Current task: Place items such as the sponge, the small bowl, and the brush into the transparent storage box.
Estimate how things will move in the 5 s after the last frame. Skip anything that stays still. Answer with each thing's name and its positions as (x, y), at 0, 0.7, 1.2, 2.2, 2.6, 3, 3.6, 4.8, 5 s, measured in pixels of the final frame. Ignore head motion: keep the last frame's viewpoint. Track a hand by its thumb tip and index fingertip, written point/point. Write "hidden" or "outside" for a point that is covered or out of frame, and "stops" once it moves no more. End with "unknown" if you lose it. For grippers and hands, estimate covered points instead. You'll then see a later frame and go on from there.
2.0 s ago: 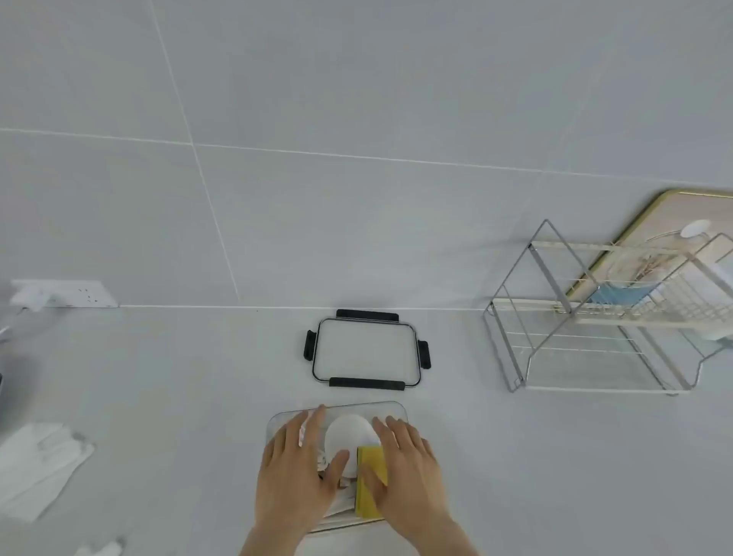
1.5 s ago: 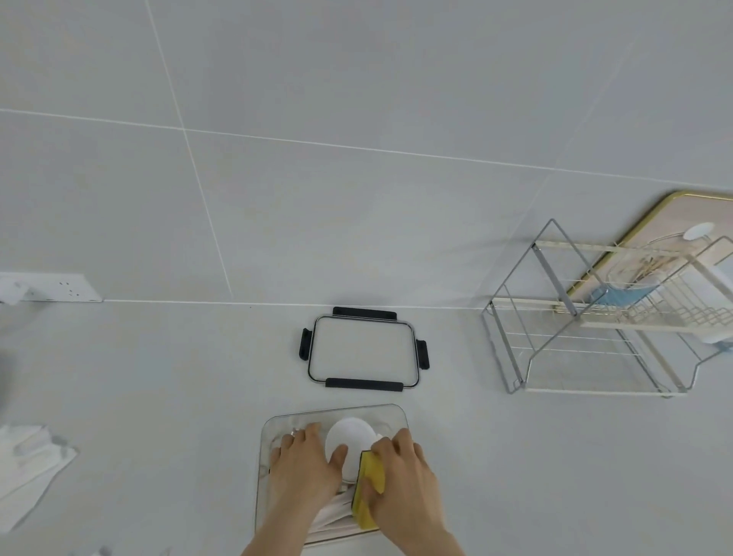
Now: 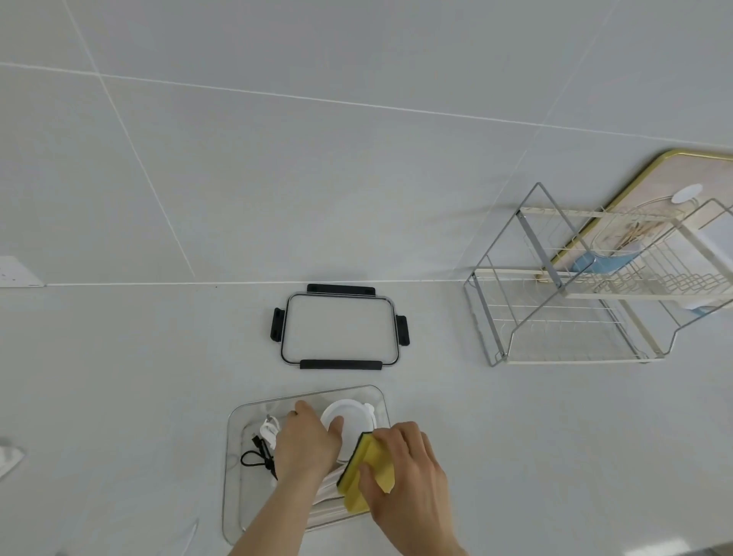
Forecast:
yellow sponge: (365, 471) (350, 450) (349, 432) (277, 436) stops
coiled black cable: (260, 457) (285, 474) (297, 495) (271, 519) (271, 519) (293, 518) hidden hidden (294, 507)
coiled white cable: (269, 430) (294, 447) (303, 468) (282, 499) stops
wooden-handled brush: hidden (317, 462) (317, 462) (317, 462) (317, 462) (317, 462) (317, 462) (320, 479) (320, 479)
bundle of white wrapped straws: (329, 490) (329, 490) (329, 490) (329, 490) (329, 490) (320, 493) (314, 503) stops
left hand: (337, 413)/(312, 412) (260, 462)/(277, 429) (272, 489)/(278, 461) (252, 482)/(256, 426) (248, 462)/(247, 433) (293, 495)/(306, 467) (303, 496)/(297, 481) (307, 487)/(319, 461) (297, 500)/(316, 469)
right hand: (360, 476)/(369, 446) (348, 444)/(363, 411) (355, 415)/(371, 394) (281, 426)/(291, 418) (297, 442)/(290, 416) (327, 484)/(313, 471) (318, 493)/(331, 505) (320, 497)/(324, 488) (316, 505)/(323, 485)

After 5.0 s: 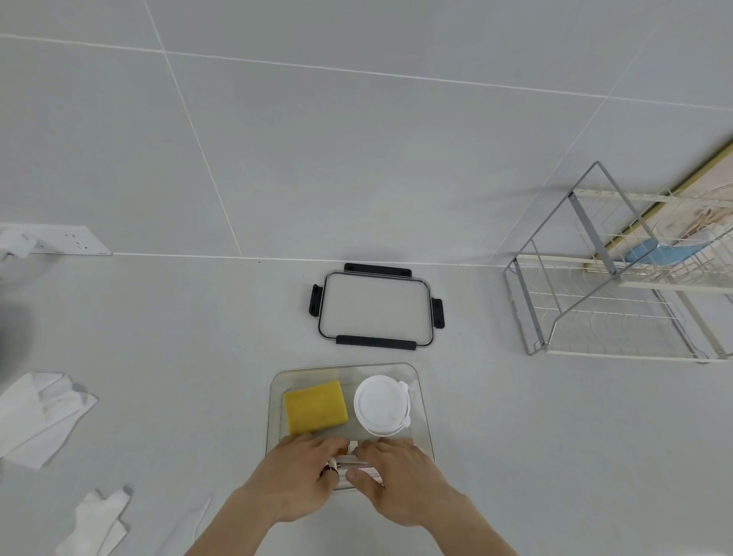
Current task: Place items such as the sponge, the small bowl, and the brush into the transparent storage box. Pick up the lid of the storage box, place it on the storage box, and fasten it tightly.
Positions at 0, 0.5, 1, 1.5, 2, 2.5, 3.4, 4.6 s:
clear lid with black clips: (377, 307) (377, 307) (377, 307) (377, 307) (377, 307) (377, 307) (377, 308) (335, 288)
coiled black cable: (330, 469) (330, 474) (310, 481) stops
wooden-handled brush: (355, 446) (353, 449) (357, 452) (353, 451) (347, 447) (375, 453) stops
bundle of white wrapped straws: (354, 469) (353, 471) (362, 479) (372, 475) stops
left hand: (333, 462)/(351, 437) (330, 463)/(343, 436) (328, 468)/(336, 438) (313, 453)/(332, 428) (289, 431)/(327, 405) (301, 299)/(298, 289) (320, 299)/(311, 295) (233, 282)/(246, 272)
right hand: (351, 469)/(357, 453) (348, 474)/(359, 459) (343, 484)/(357, 464) (338, 448)/(343, 444) (347, 440)/(338, 436) (417, 327)/(411, 328) (438, 313)/(448, 308) (437, 295)/(427, 289)

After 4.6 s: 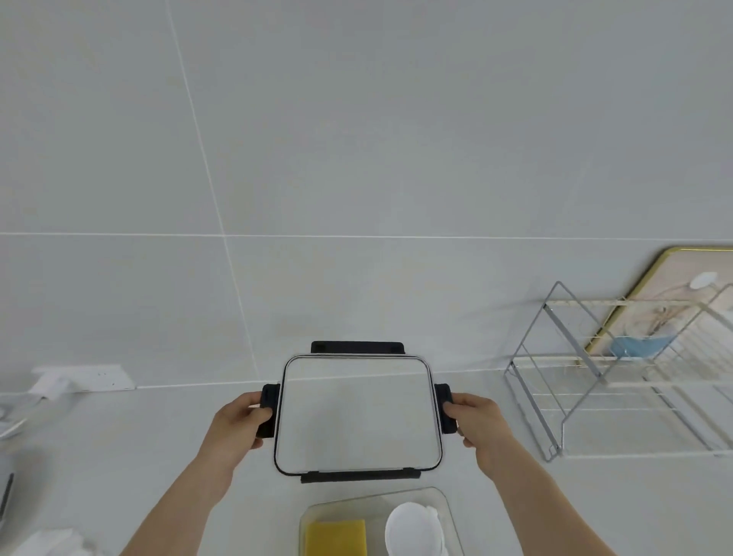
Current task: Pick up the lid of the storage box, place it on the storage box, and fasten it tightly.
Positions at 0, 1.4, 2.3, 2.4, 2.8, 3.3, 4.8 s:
clear lid with black clips: (357, 414) outside outside stops
left hand: (266, 416)/(277, 404) outside outside outside outside outside outside
right hand: (449, 411)/(439, 406) outside/(478, 541) (468, 536)/(465, 521) (468, 539)/(469, 526) (465, 541)/(469, 534) (458, 549)/(457, 541) (459, 548)/(458, 531)

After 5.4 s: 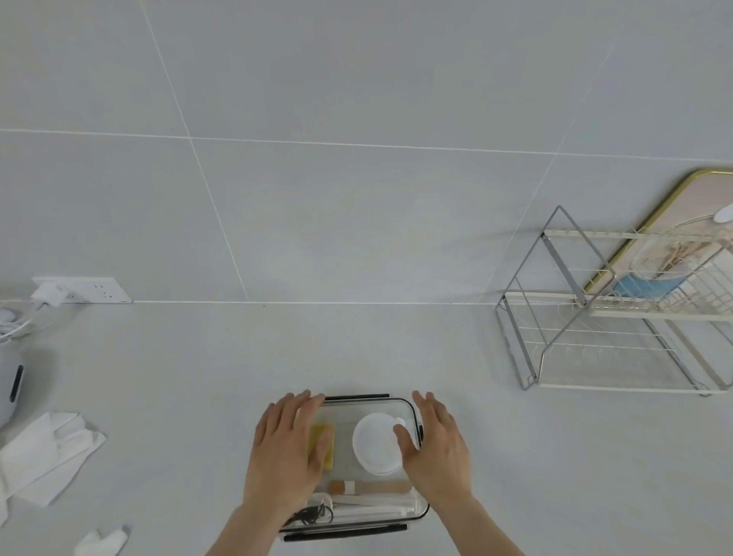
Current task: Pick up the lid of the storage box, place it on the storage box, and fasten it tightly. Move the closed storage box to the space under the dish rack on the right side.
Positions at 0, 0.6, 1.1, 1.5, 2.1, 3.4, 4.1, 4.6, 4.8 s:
yellow sponge: (321, 446) (321, 446) (321, 446) (321, 446) (291, 415) (560, 300) (691, 378) (625, 336) (615, 330)
clear lid with black clips: (349, 461) (342, 459) (340, 459) (343, 462) (335, 431) (635, 323) outside (655, 340) (644, 332)
transparent storage box: (349, 468) (349, 468) (349, 468) (349, 468) (336, 440) (624, 346) (727, 405) (652, 351) (641, 342)
coiled black cable: (312, 515) (312, 515) (312, 515) (312, 515) (290, 482) (546, 375) (692, 430) hidden hidden
coiled white cable: (320, 501) (320, 501) (320, 501) (320, 501) (293, 469) hidden (695, 424) (656, 386) (643, 373)
wooden-handled brush: (370, 487) (370, 487) (370, 487) (370, 487) (360, 463) hidden outside (672, 372) (657, 362)
bundle of white wrapped straws: (373, 507) (373, 507) (373, 507) (373, 507) (361, 482) (618, 417) outside hidden hidden
left hand: (327, 430)/(318, 399) (327, 408)/(323, 399) (329, 404)/(320, 375) (294, 434)/(256, 418) (288, 423)/(258, 420) (539, 299)/(514, 266) (679, 400)/(648, 373) (621, 355)/(582, 327) (611, 354)/(580, 329)
right hand: (399, 425)/(416, 391) (354, 408)/(363, 392) (354, 404)/(373, 373) (380, 426)/(424, 409) (387, 430)/(409, 417) outside outside (712, 352)/(710, 334) (690, 347)/(694, 326)

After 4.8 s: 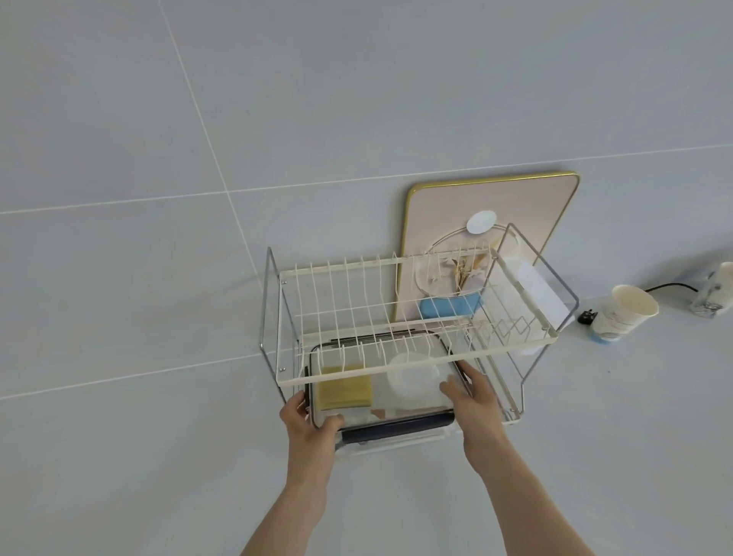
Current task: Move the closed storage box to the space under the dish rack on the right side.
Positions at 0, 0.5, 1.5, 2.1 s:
yellow sponge: (345, 387) (341, 375) (330, 374) (313, 383)
clear lid with black clips: (387, 381) (378, 375) (369, 375) (360, 380)
transparent storage box: (387, 392) (378, 385) (369, 386) (359, 392)
coiled white cable: (353, 447) (348, 405) (343, 408) (320, 417)
wooden-handled brush: (407, 413) (401, 398) (384, 400) (357, 406)
left hand: (340, 418)/(309, 392) (352, 422)/(333, 398) (348, 430)/(345, 393) (291, 443)/(296, 409)
right hand: (441, 388)/(454, 359) (434, 383)/(448, 358) (379, 423)/(398, 378) (347, 437)/(371, 387)

